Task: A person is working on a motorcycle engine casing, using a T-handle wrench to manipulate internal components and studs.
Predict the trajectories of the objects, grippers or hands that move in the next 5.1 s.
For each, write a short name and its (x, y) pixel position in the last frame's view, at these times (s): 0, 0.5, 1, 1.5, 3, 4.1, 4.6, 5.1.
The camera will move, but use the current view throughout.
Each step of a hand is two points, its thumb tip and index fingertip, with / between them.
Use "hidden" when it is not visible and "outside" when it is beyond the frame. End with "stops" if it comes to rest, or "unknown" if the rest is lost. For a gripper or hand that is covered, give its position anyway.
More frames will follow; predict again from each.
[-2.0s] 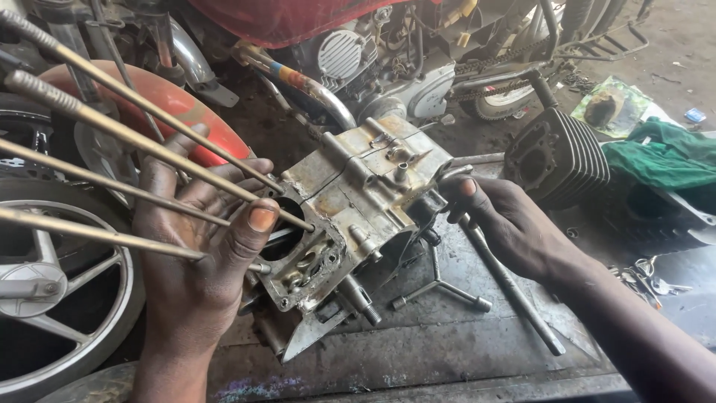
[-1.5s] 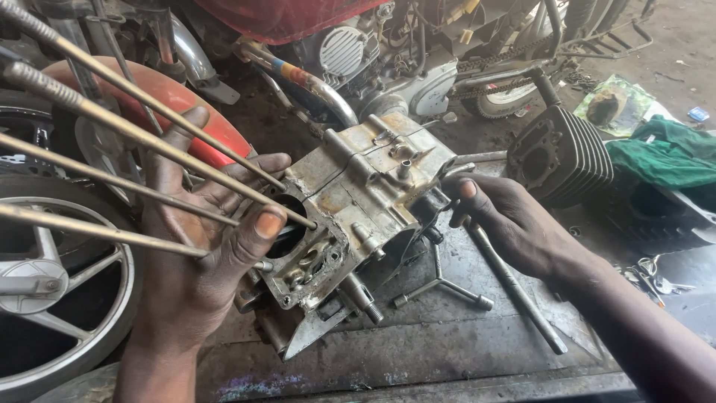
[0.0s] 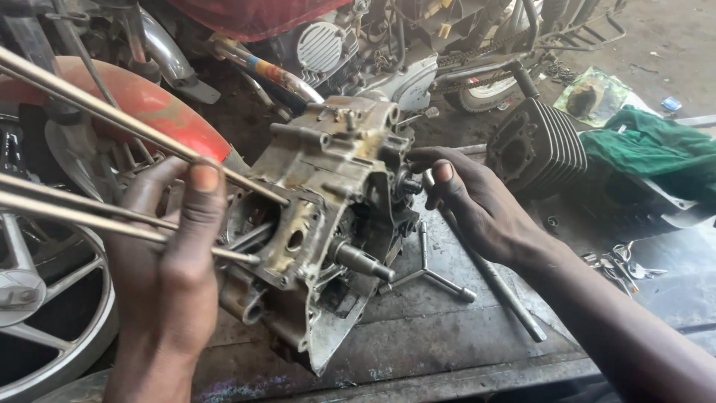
engine crankcase with long studs: (324, 224) (301, 223) stops
L-shaped steel socket wrench: (483, 265) (483, 265) (483, 265) (483, 265) (483, 265) (483, 265) (472, 253) (470, 256)
dark gear shift shaft with spring: hidden (509, 242) (509, 242) (509, 242) (509, 242) (512, 236) (477, 236) (474, 236)
left hand: (210, 174)/(213, 167) (175, 160)/(154, 145) (171, 162)/(154, 148) (168, 161)/(158, 151) (164, 165)/(165, 154) (170, 165)/(181, 153) (166, 168)/(175, 158) (166, 165)/(176, 151)
right hand: (441, 170)/(403, 161) (476, 236)/(472, 233) (551, 254)/(546, 244) (534, 242)/(533, 240) (488, 212)/(482, 220) (502, 259)/(546, 254) (471, 226)/(488, 248) (583, 258)/(582, 260)

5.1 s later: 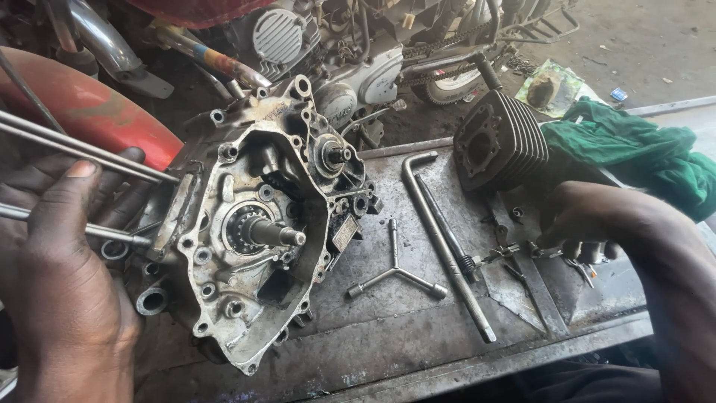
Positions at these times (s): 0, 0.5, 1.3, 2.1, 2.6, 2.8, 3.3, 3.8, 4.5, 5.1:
small metal bolt: hidden hidden (451, 208) (342, 245) (238, 281) (223, 276) hidden hidden (254, 258) (251, 261)
left hand: (93, 169)/(105, 152) (91, 170)/(111, 155) (91, 169)/(84, 163) (88, 170)/(78, 167) (89, 169)/(82, 166) (90, 168)/(82, 165) (96, 169)/(85, 164) stops
right hand: (549, 245)/(548, 248) (537, 254)/(542, 262) (443, 228)/(431, 209) (260, 306)/(253, 289) (233, 294)/(232, 266) (235, 285)/(212, 256) (243, 287)/(232, 271) (240, 284)/(237, 251) (248, 277)/(261, 250) (253, 276)/(263, 256)

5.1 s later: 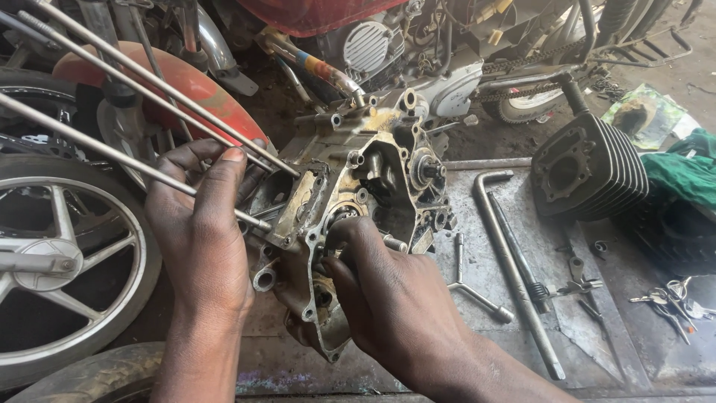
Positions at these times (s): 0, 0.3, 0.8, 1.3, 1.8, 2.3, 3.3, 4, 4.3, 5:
right hand: (336, 267)/(345, 250) (334, 266)/(345, 243) (326, 275)/(341, 258) (322, 276)/(347, 262) (323, 271)/(354, 270) (353, 291)/(346, 276) (347, 290)/(351, 281) (319, 282)/(347, 269) (347, 287)/(349, 278) (439, 236)/(467, 289)

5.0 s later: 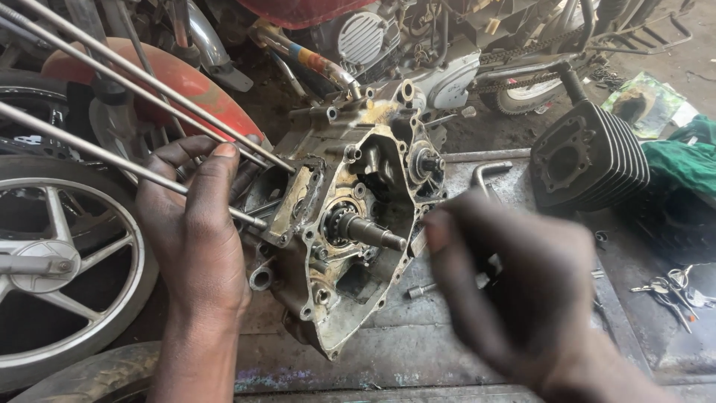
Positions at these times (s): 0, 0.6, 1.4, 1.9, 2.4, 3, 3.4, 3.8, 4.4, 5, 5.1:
engine crankcase with long studs: (349, 213) (353, 213) (348, 214) (348, 216) (347, 215) (350, 215) (341, 231) (342, 224) (340, 222) stops
Y-shaped three-way socket wrench: (450, 280) (462, 279) (503, 207) (415, 279) (421, 281) (418, 266) (413, 277) (411, 279) (419, 283) (409, 284) (411, 282)
left hand: (222, 148)/(212, 147) (227, 153)/(216, 148) (259, 160)/(225, 129) (262, 161)/(223, 129) (263, 160)/(224, 129) (276, 161)/(246, 141) (279, 173)/(227, 140) (273, 165)/(200, 125) (272, 170)/(205, 122) (264, 164)/(203, 124) (262, 163)/(201, 121)
right hand: (435, 229)/(465, 282) (469, 288)/(454, 277) (493, 197)/(528, 209) (432, 290)/(396, 277) (423, 291)/(389, 287) (416, 269)/(376, 266) (415, 291)/(364, 265) (453, 300)/(410, 290) (396, 303)/(379, 274) (380, 283)/(359, 268) (383, 281)/(361, 266)

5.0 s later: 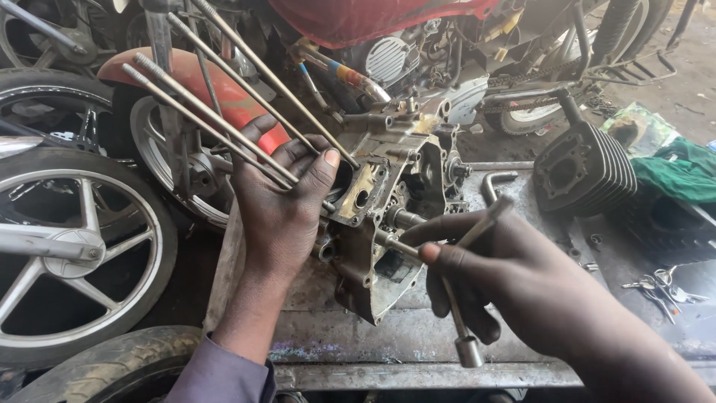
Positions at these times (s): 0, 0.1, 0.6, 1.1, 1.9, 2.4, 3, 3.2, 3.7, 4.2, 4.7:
right hand: (425, 255)/(401, 247) (428, 253)/(403, 246) (460, 281)/(400, 253) (454, 312)/(407, 236) (442, 266)/(413, 238) (458, 316)/(401, 233) (452, 303)/(406, 239) (458, 313)/(392, 230) (421, 272)/(399, 253) (426, 262)/(398, 250) (456, 307)/(391, 238)

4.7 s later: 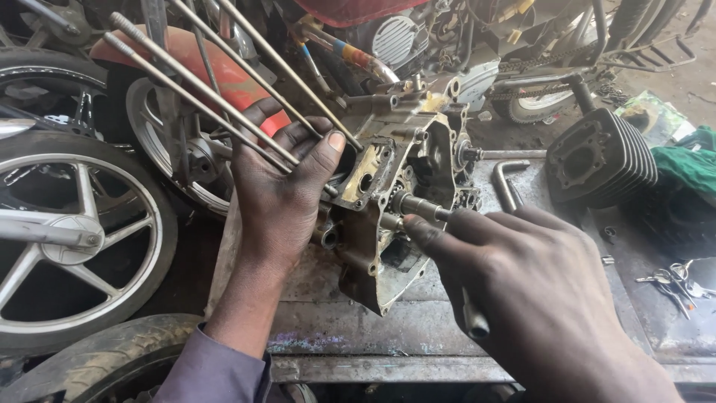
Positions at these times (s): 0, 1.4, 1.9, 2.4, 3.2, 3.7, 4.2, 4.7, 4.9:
Y-shaped three-way socket wrench: (456, 246) (450, 265) (452, 247) (451, 252) (447, 248) (442, 266) (452, 252) (449, 248) (450, 257)
right hand: (467, 303)/(400, 230) (432, 264)/(404, 239) (439, 261)/(422, 262) (454, 282)/(399, 239) (443, 269)/(421, 268) (406, 259)/(387, 240) (455, 269)/(431, 249) outside/(416, 221) (434, 267)/(418, 241)

